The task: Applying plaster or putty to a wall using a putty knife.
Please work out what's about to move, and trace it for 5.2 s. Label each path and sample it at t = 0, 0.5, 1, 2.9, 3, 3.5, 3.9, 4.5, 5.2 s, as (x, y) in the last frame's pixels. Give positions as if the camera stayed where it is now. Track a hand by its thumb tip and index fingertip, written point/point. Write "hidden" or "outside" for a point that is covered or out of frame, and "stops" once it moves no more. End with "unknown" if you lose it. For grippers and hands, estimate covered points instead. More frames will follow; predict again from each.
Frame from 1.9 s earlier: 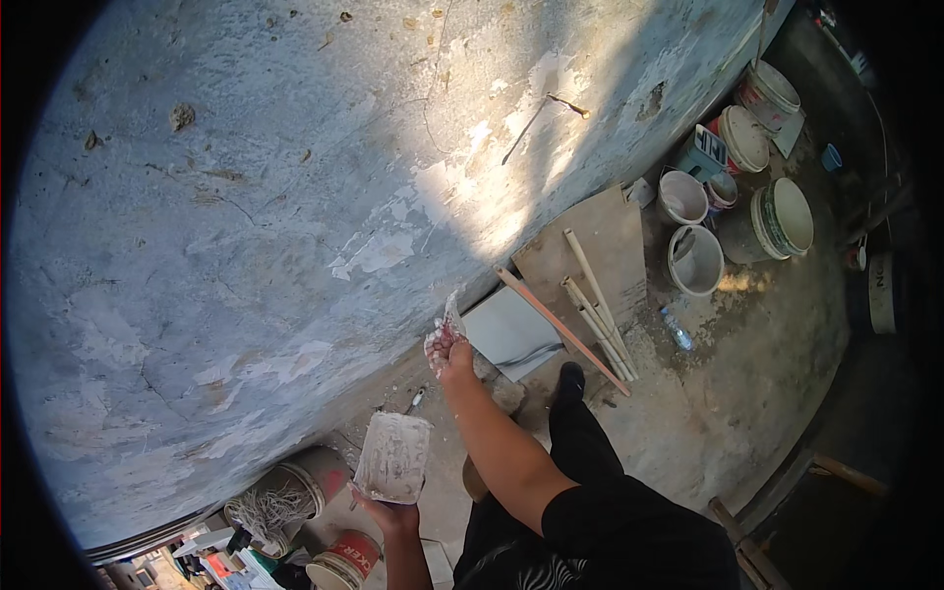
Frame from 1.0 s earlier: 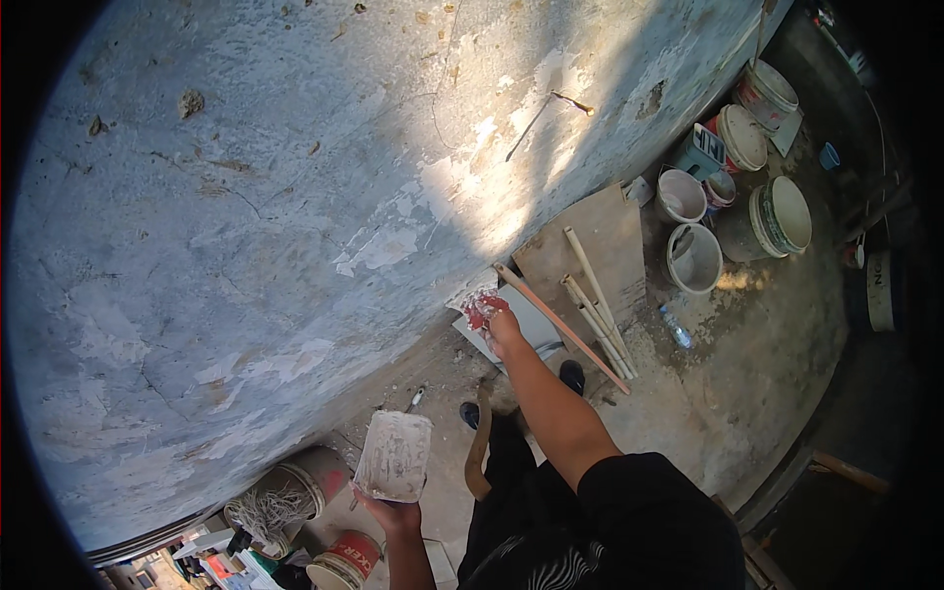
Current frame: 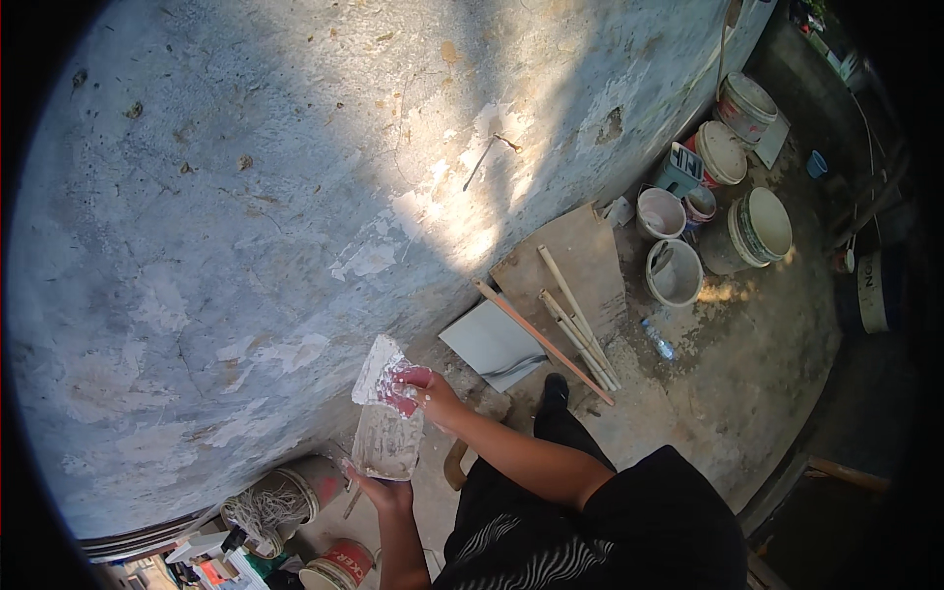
rectangular plastic putty tub: (388, 440) (443, 408) (496, 398) (587, 477) (589, 473) (583, 440) (579, 450) (565, 474) (518, 475)
red putty knife: (386, 378) (510, 336) (536, 408) (671, 445) (675, 443) (627, 460) (672, 417) (647, 395) (610, 450)
left hand: (343, 462)/(364, 433) (396, 435)/(419, 403) (440, 415)/(469, 386) (520, 507)/(543, 461) (525, 505)/(544, 458) (519, 480)/(543, 425) (522, 499)/(542, 438) (517, 534)/(501, 472) (493, 532)/(448, 475)
right hand: (396, 386)/(389, 381) (523, 345)/(517, 337) (575, 405)/(553, 402) (680, 459)/(682, 445) (684, 456)/(685, 442) (640, 466)/(638, 456) (674, 431)/(681, 401) (659, 412)/(675, 364) (610, 456)/(610, 437)

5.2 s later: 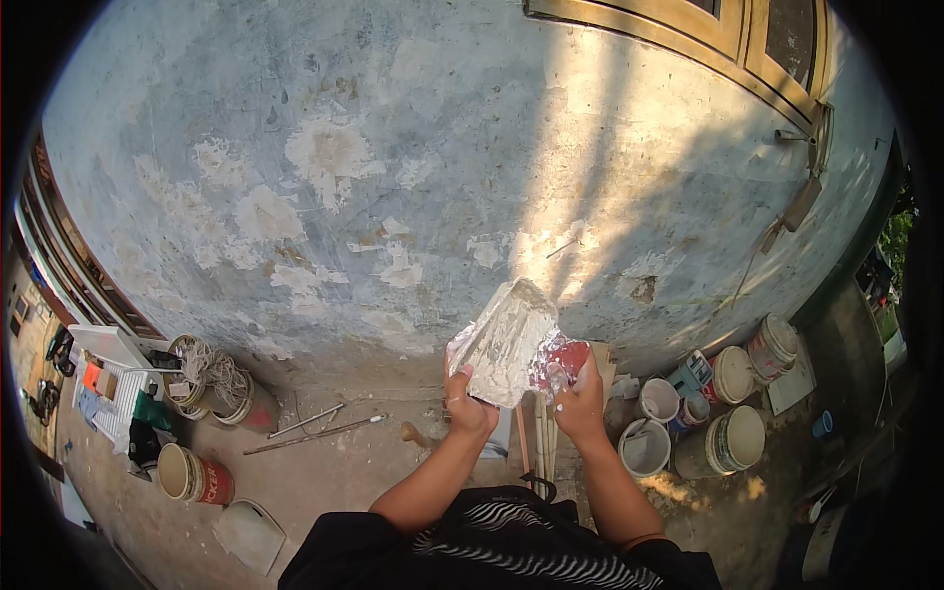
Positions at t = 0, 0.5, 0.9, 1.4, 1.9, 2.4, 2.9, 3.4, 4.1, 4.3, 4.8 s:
rectangular plastic putty tub: (507, 342) (508, 339) (495, 324) (499, 337) (551, 364) (584, 364) (575, 344) (537, 348) (535, 341) (544, 337) (545, 337)
red putty knife: (558, 361) (571, 330) (545, 352) (543, 369) (574, 401) (593, 394) (582, 380) (589, 353) (648, 374) (651, 364) (639, 334)
left hand: (471, 369)/(470, 331) (473, 370)/(470, 328) (470, 357)/(460, 321) (484, 370)/(470, 337) (524, 384)/(521, 356) (562, 383)/(561, 360) (540, 351)/(546, 340) (499, 330)/(523, 330) (491, 319)/(524, 324) (504, 314)/(534, 321) (510, 317)/(533, 322)
right hand: (556, 364)/(560, 353) (570, 332)/(582, 320) (542, 355)/(545, 343) (540, 375)/(544, 360) (576, 397)/(577, 385) (596, 391)/(592, 383) (590, 381)/(581, 373) (599, 364)/(591, 357) (647, 381)/(644, 375) (650, 372)/(648, 366) (646, 335)/(644, 329)

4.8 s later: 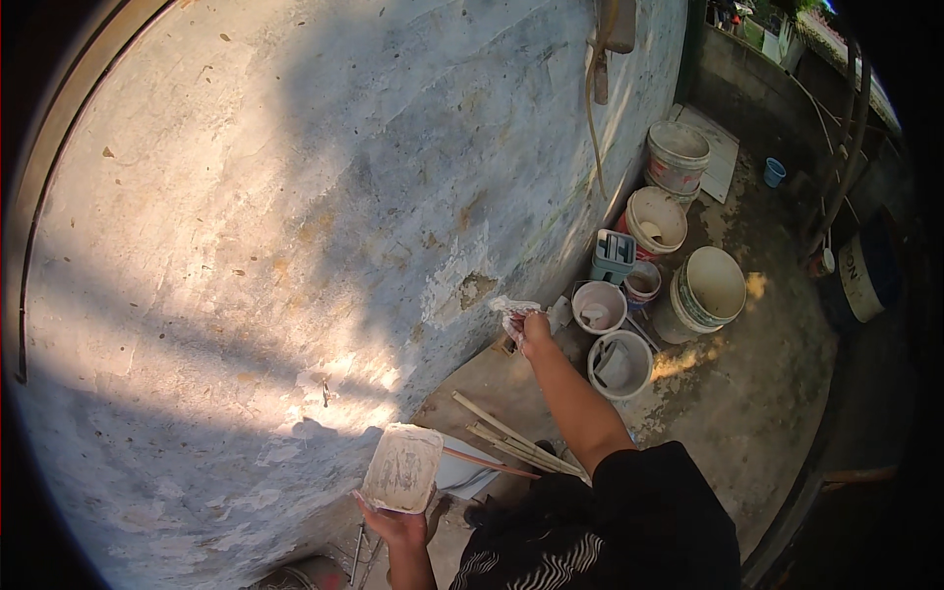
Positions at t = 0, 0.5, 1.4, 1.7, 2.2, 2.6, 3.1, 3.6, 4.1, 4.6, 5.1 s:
red putty knife: (515, 314) (504, 289) (519, 286) (534, 291) (510, 288) (534, 271) (513, 285) (506, 288) (505, 297) (523, 289) (471, 314)
right hand: (523, 309)/(516, 304) (515, 276)/(508, 273) (530, 279)/(521, 276) (538, 290)/(532, 284) (516, 280)/(509, 274) (540, 274)/(534, 269) (515, 285)/(510, 279) (504, 284)/(498, 281) (510, 292)/(507, 288) (513, 302)/(513, 302) (473, 337)/(474, 327)

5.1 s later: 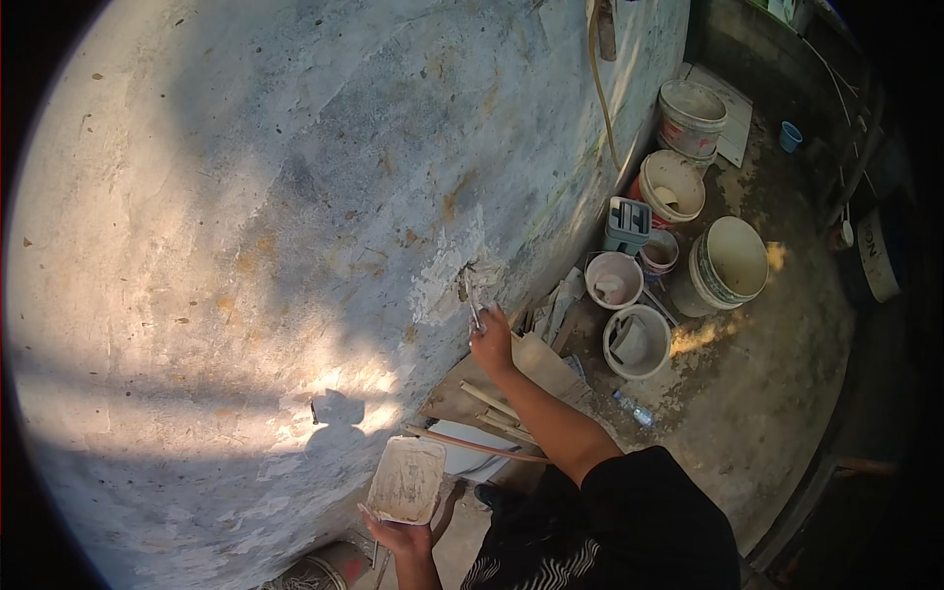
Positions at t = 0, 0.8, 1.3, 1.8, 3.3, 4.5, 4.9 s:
rectangular plastic putty tub: (406, 479) (411, 482) (405, 492) (399, 496) (395, 477) (397, 487) (397, 499)
red putty knife: (472, 302) (455, 324) (501, 280) (491, 292) (429, 342) (425, 364) (502, 298)
left hand: (359, 509)/(381, 480) (362, 509)/(383, 480) (359, 519)/(379, 490) (354, 524)/(374, 495) (349, 503)/(373, 473) (350, 512)/(374, 484) (354, 526)/(374, 498)
right hand: (476, 328)/(477, 317) (467, 343)/(467, 336) (503, 287)/(501, 283) (486, 301)/(487, 291) (433, 361)/(437, 352) (435, 380)/(435, 371) (494, 323)/(495, 316)

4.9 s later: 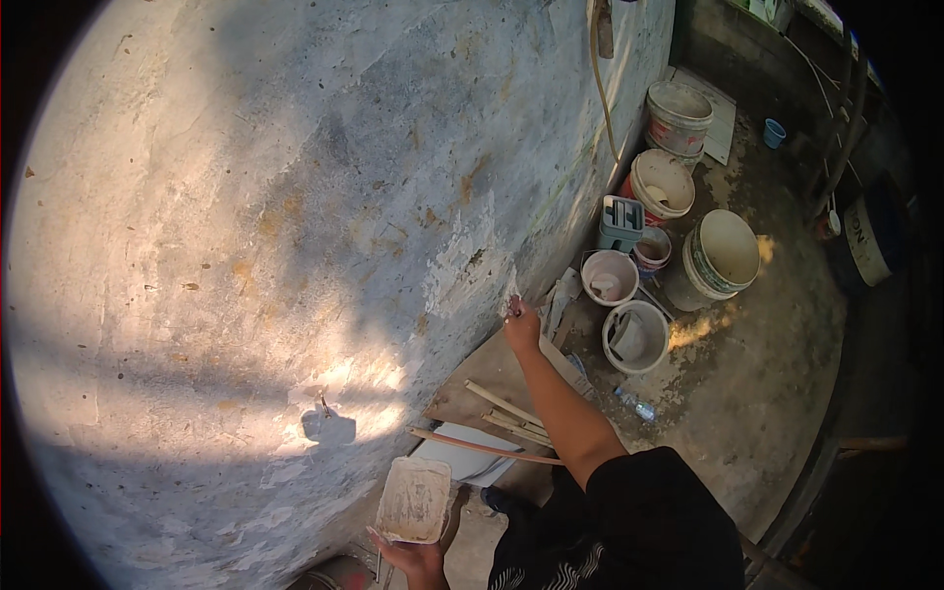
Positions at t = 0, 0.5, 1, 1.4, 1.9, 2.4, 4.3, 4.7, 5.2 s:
rectangular plastic putty tub: (413, 500) (393, 501) (398, 485) (394, 465) (388, 465) (381, 472) (387, 469) (358, 486) (349, 490)
red putty knife: (512, 292) (410, 392) (464, 290) (441, 161) (410, 239) (376, 386) (419, 347) (319, 248) (82, 126)
left hand: (368, 530)/(388, 501) (347, 534)/(365, 503) (351, 524)/(371, 484) (345, 507)/(366, 467) (338, 489)/(368, 459) (334, 493)/(361, 466) (339, 498)/(362, 465) (320, 521)/(333, 484) (317, 526)/(327, 490)
right hand: (505, 317)/(505, 311) (426, 402)/(422, 395) (477, 304)/(469, 295) (453, 212)/(442, 180) (406, 277)/(398, 243) (397, 406)/(383, 389) (429, 368)/(408, 345) (342, 255)/(336, 216) (103, 187)/(77, 146)

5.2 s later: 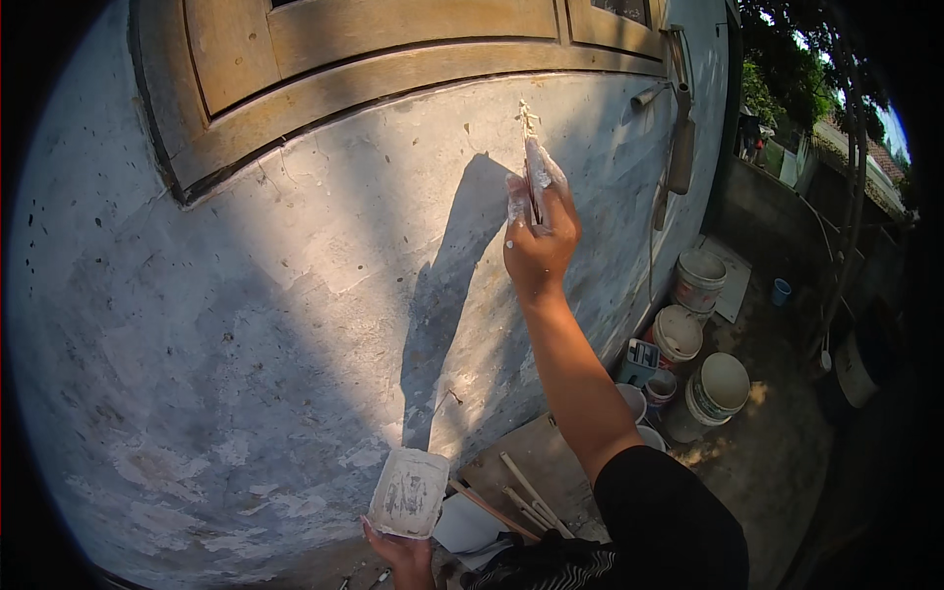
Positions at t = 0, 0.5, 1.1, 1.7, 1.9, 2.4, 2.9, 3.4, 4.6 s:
rectangular plastic putty tub: (409, 493) (406, 490) (406, 500) (404, 513) (416, 509) (426, 496) (415, 495) (417, 494) (407, 514)
red putty knife: (533, 162) (485, 287) (528, 362) (430, 317) (426, 314) (525, 310) (562, 191) (501, 170) (414, 282)
left hand: (360, 519)/(383, 490) (360, 509)/(387, 484) (359, 520)/(382, 494) (357, 540)/(378, 509) (366, 533)/(390, 503) (374, 523)/(399, 494) (366, 522)/(389, 492) (367, 523)/(387, 493) (361, 544)/(378, 512)
right hand: (519, 192)/(523, 165) (475, 327)/(471, 317) (549, 368)/(545, 350) (429, 311)/(456, 304) (422, 305)/(461, 297) (518, 300)/(544, 300) (585, 207)/(585, 181) (515, 166)/(500, 143) (445, 290)/(444, 289)

